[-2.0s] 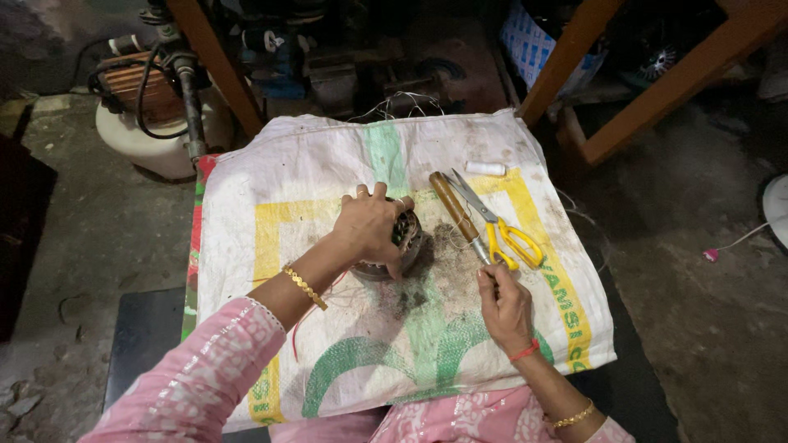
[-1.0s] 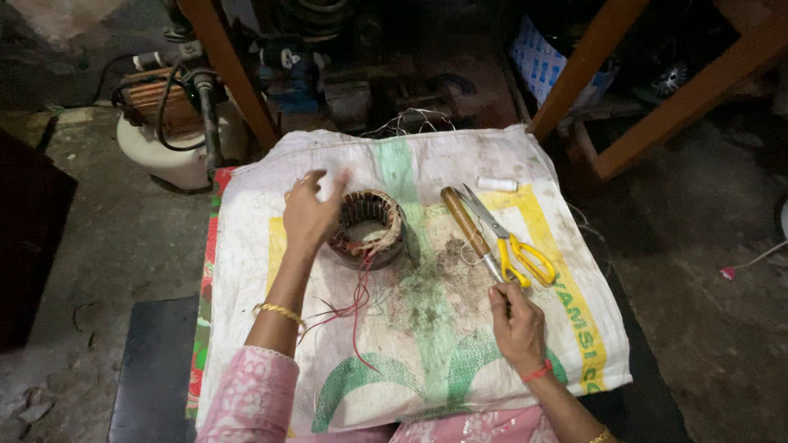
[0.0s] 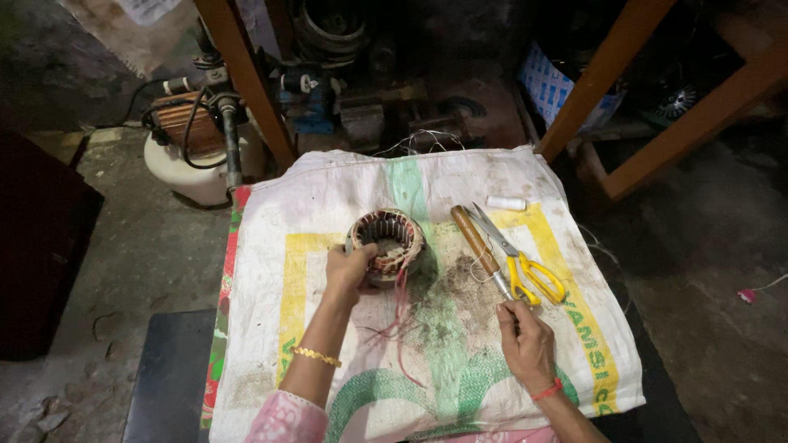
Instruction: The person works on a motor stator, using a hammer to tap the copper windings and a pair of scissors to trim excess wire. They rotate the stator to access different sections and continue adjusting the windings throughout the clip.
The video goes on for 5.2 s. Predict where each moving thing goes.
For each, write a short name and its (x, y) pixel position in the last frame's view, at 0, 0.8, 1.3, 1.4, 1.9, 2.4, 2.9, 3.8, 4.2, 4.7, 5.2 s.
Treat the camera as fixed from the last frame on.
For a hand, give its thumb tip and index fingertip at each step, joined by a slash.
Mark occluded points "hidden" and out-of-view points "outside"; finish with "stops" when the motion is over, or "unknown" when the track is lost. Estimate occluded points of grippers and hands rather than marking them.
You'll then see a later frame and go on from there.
left hand: (374, 243)/(363, 247) (303, 175)/(347, 158) (332, 174)/(365, 154) (340, 175)/(368, 156) (328, 180)/(360, 161) (347, 206)/(355, 185) (356, 201)/(375, 205) (354, 258)/(360, 232) (346, 256)/(355, 234) stops
right hand: (501, 309)/(503, 311) (445, 179)/(413, 167) (421, 187)/(394, 169) (417, 189)/(392, 170) (424, 188)/(396, 172) (424, 195)/(396, 192) (417, 194)/(404, 199) (383, 278)/(424, 219) (377, 283)/(420, 221) (371, 282)/(418, 221) (369, 283)/(415, 222)

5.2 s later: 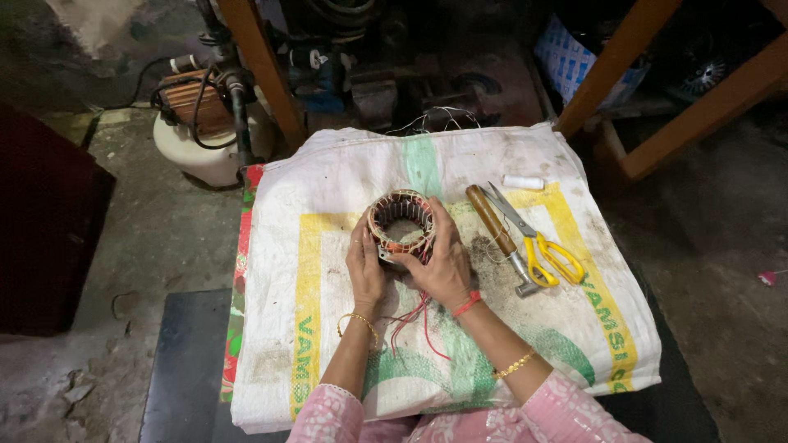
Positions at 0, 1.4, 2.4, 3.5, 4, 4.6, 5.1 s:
left hand: (367, 232)/(372, 212) (371, 233)/(375, 213) (372, 232)/(374, 213) (394, 274)/(387, 255) (383, 270)/(387, 253) (379, 271)/(386, 253) (382, 265)/(392, 249)
right hand: (390, 259)/(437, 198) (396, 254)/(430, 201) (396, 253)/(434, 202) (410, 285)/(425, 249) stops

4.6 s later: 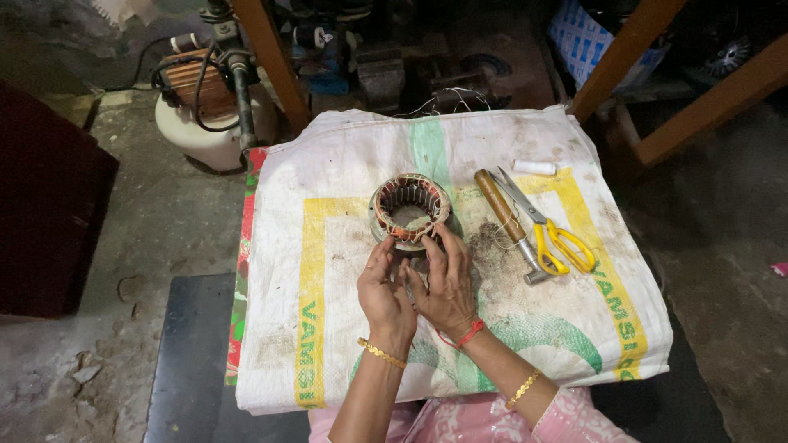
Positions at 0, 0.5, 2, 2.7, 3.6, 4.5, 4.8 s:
left hand: (380, 257)/(387, 239) (382, 250)/(393, 234) (385, 260)/(390, 237) (384, 260)/(389, 236) (384, 256)/(391, 233) (386, 241)/(398, 214) (387, 243)/(397, 213)

